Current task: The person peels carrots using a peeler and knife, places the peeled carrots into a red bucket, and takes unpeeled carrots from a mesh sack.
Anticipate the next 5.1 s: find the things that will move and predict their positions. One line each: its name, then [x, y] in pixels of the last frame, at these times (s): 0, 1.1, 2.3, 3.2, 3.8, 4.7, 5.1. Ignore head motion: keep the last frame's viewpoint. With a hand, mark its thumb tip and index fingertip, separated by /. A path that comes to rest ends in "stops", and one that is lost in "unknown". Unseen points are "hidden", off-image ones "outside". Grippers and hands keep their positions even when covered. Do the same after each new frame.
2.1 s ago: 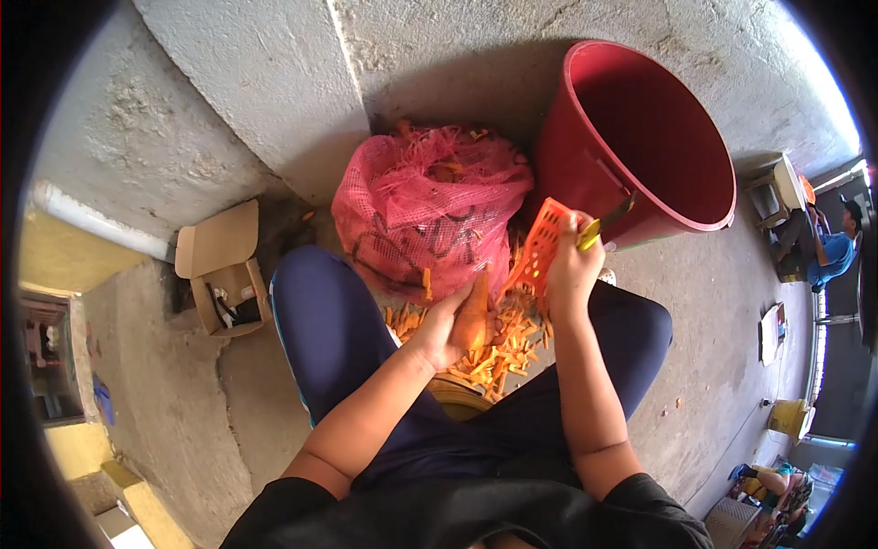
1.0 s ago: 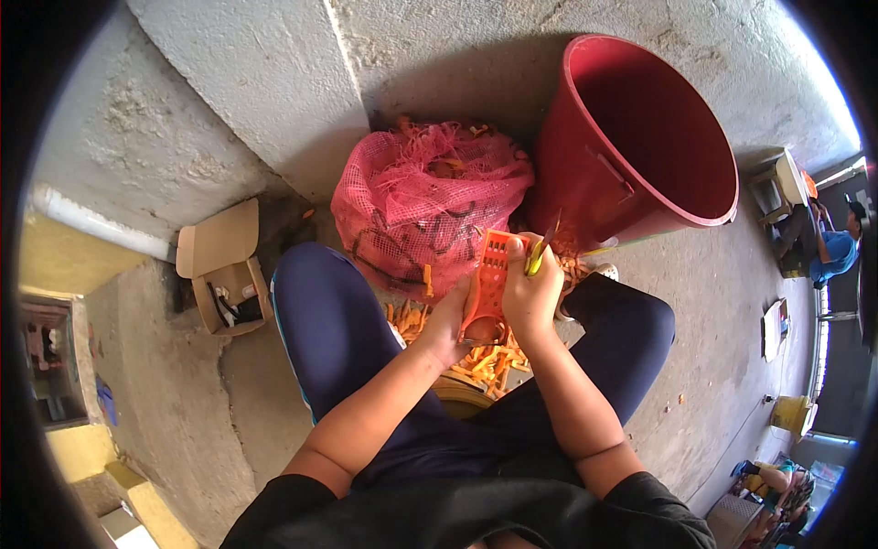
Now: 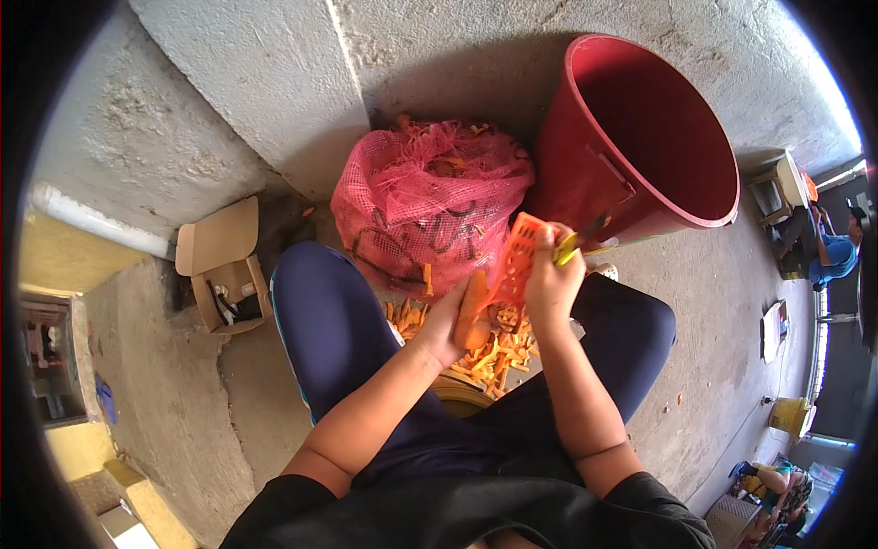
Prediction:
small carrot: [473, 312] [473, 321] [481, 323] [479, 316] [472, 314] [484, 307] [463, 289]
orange plastic peeler-grater: [516, 266] [571, 228] [544, 229] [523, 255] [483, 284] [564, 245] [519, 332]
knife with yellow-green handle: [579, 239] [628, 220] [598, 207] [580, 224] [532, 253] [621, 217] [503, 285]
left hand: [463, 274]/[488, 277] [471, 281]/[492, 303] [477, 289]/[501, 307] [473, 282]/[497, 289] [466, 278]/[491, 280] [506, 320]/[502, 307] [476, 303]/[457, 281]
right hand: [543, 227]/[538, 231] [601, 204]/[591, 208] [573, 200]/[565, 207] [550, 216]/[542, 221] [505, 242]/[506, 243] [586, 209]/[576, 214] [499, 296]/[510, 297]

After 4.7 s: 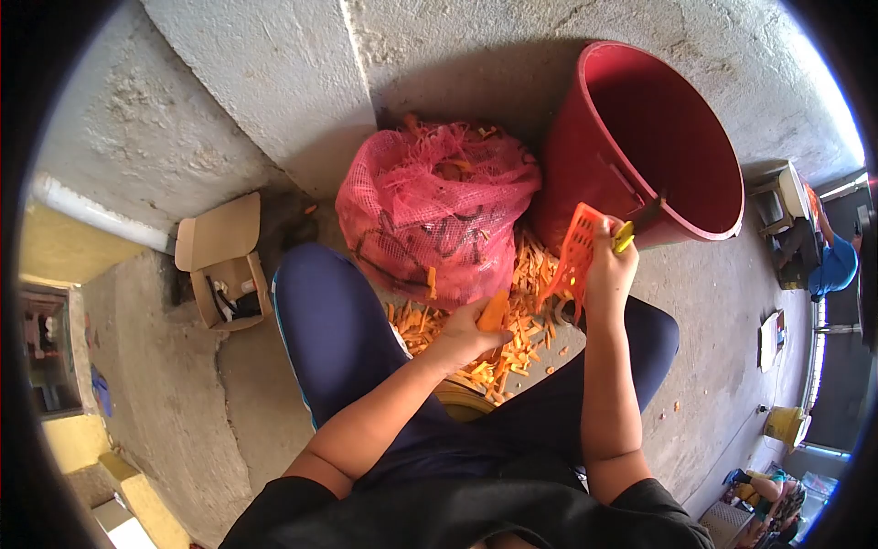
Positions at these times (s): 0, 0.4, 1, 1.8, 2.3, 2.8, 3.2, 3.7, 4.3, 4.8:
small carrot: [491, 316] [471, 296] [477, 302] [473, 298] [487, 318] [489, 296] [470, 291] [457, 286] [500, 353] [498, 322]
orange plastic peeler-grater: [573, 257] [525, 340] [515, 346] [519, 345] [503, 360] [515, 321] [502, 312] [500, 347] stops
knife with yellow-green handle: [631, 231] [511, 293] [502, 302] [502, 299] [513, 287] [524, 276] [520, 278] [485, 298] [490, 288] [494, 293]
left hand: [514, 329]/[509, 315] [483, 311]/[464, 288] [483, 319]/[469, 301] [484, 313]/[466, 296] [505, 329]/[491, 316] [496, 311]/[505, 286] [484, 294]/[479, 278] [470, 303]/[466, 280] [499, 367]/[506, 346] [512, 343]/[510, 323]
right hand: [597, 221]/[587, 226] [507, 304]/[517, 305] [493, 309]/[501, 306] [496, 309]/[502, 306] [472, 331]/[466, 325] [500, 282]/[489, 290] [504, 281]/[507, 285] [490, 310]/[495, 308] [488, 303]/[493, 305] [487, 310]/[493, 309]

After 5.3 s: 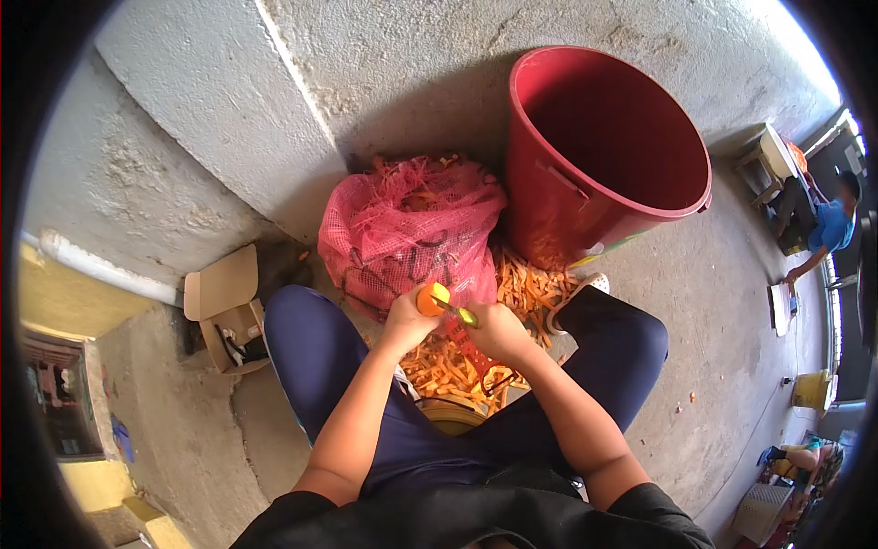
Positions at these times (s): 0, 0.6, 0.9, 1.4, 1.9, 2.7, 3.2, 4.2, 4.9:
small carrot: [432, 301] [431, 305] [469, 332] [591, 174] hidden hidden hidden hidden hidden
orange plastic peeler-grater: [479, 355] [473, 357] [471, 364] [468, 373] [486, 370] [480, 367] [470, 362] [474, 359] [473, 353]
knife with yellow-green handle: [460, 313] [457, 313] [455, 305] [453, 320] [451, 336] [445, 335] [442, 336] [441, 331] [444, 324]
left hand: [443, 315]/[440, 295] [440, 320]/[438, 299] [475, 353]/[478, 328] [601, 199]/[586, 168] [416, 178]/[413, 176] [413, 275]/[411, 273] [416, 239]/[402, 241] [419, 222]/[424, 228] [399, 227]/[386, 228]
right hand: [467, 322]/[473, 318] [465, 319]/[467, 315] [464, 326]/[468, 321] [449, 350]/[450, 347] [460, 343]/[463, 335] [452, 340]/[454, 331] [453, 342]/[457, 331] [450, 337]/[455, 326] [454, 332]/[455, 320]

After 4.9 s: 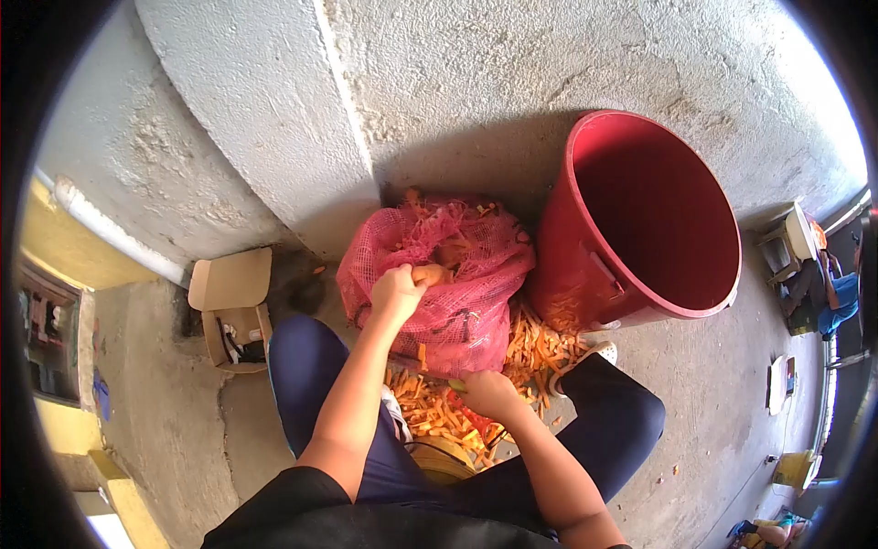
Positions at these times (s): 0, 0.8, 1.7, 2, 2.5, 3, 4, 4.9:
large carrot: [421, 277] [391, 337] [442, 364] [447, 367] [463, 391] [445, 368] [464, 350] [464, 355]
orange plastic peeler-grater: [477, 417] [492, 407] [457, 359] [453, 365] [551, 292] [533, 342] [478, 323] [474, 347]
knife with yellow-green handle: [454, 384] [480, 364] [504, 319] [495, 325] [598, 260] [561, 310] [528, 298] [522, 335]
left hand: [427, 279]/[412, 277] [367, 297]/[402, 301] [433, 332]/[466, 333] [434, 333]/[469, 336] [455, 358]/[484, 377] [446, 338]/[461, 345] [455, 307]/[492, 321] [466, 316]/[495, 327]
right hand: [463, 395]/[466, 382] [472, 373]/[480, 370] [472, 315]/[476, 318] [471, 318]/[474, 323] [575, 256]/[578, 266] [534, 311]/[522, 317] [497, 291]/[504, 288] [479, 320]/[493, 314]

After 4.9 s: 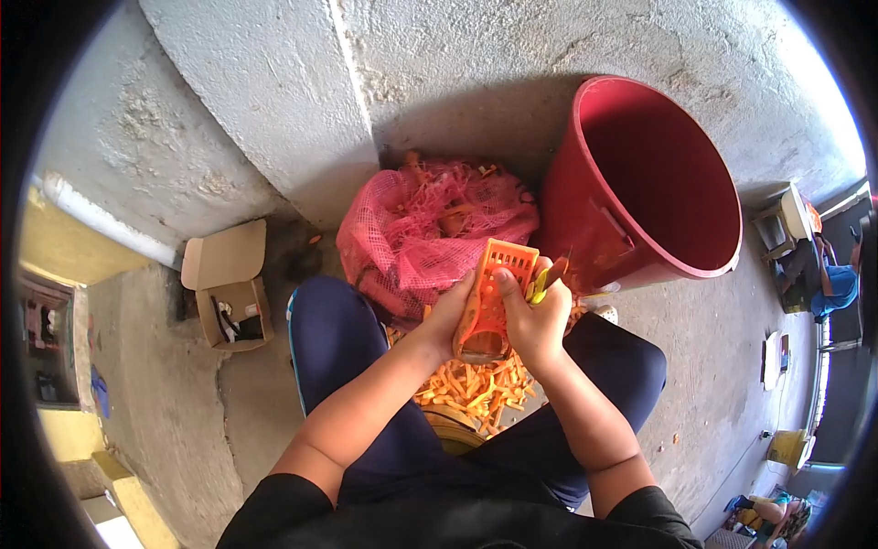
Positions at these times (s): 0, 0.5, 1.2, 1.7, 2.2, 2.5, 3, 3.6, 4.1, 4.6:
large carrot: [479, 310] [484, 314] [484, 324] [474, 305] [485, 316] [485, 322] [476, 311] [486, 326] [477, 307] [498, 335]
orange plastic peeler-grater: [495, 296] [556, 244] [504, 272] [506, 287] [517, 271] [565, 231] [492, 305] [573, 236] [489, 306] [568, 236]
knife with yellow-green handle: [545, 283] [611, 233] [552, 249] [562, 267] [562, 257] [617, 220] [547, 285] [624, 225] [537, 290] [613, 226]
left hand: [481, 269]/[510, 281] [477, 276]/[507, 292] [476, 276]/[509, 291] [472, 271]/[503, 282] [480, 286]/[510, 300] [482, 288]/[510, 306] [473, 272]/[505, 281] [482, 290]/[507, 304] [472, 273]/[500, 280] [486, 299]/[512, 306]
right hand: [502, 268]/[514, 263] [566, 225]/[568, 222] [521, 239]/[532, 237] [511, 258]/[518, 255] [529, 242]/[540, 245] [580, 210]/[583, 214] [498, 281]/[506, 275] [586, 211]/[587, 214] [493, 284]/[502, 276] [579, 215]/[580, 217]

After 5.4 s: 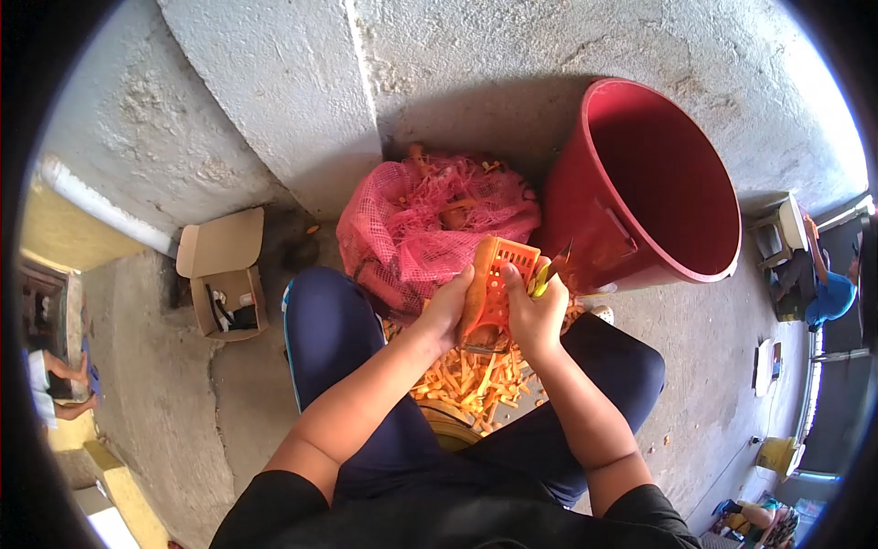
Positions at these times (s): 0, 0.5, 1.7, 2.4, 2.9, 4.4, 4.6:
large carrot: [479, 296] [498, 322] [487, 315] [481, 320] [475, 297] [490, 327] [483, 311]
orange plastic peeler-grater: [499, 290] [572, 228] [518, 281] [606, 238] [512, 290] [584, 235] [538, 266]
knife with yellow-green handle: [547, 273] [618, 220] [570, 266] [656, 240] [565, 269] [635, 228] [592, 253]
left hand: [469, 265]/[499, 273] [494, 293]/[516, 304] [483, 273]/[514, 289] [502, 319]/[498, 297] [484, 278]/[502, 283] [495, 294]/[512, 306] [489, 280]/[509, 293]
right hand: [506, 267]/[514, 261] [591, 206]/[593, 211] [529, 257]/[529, 257] [628, 219]/[624, 221] [521, 263]/[518, 263] [604, 213]/[603, 218] [551, 242]/[552, 243]

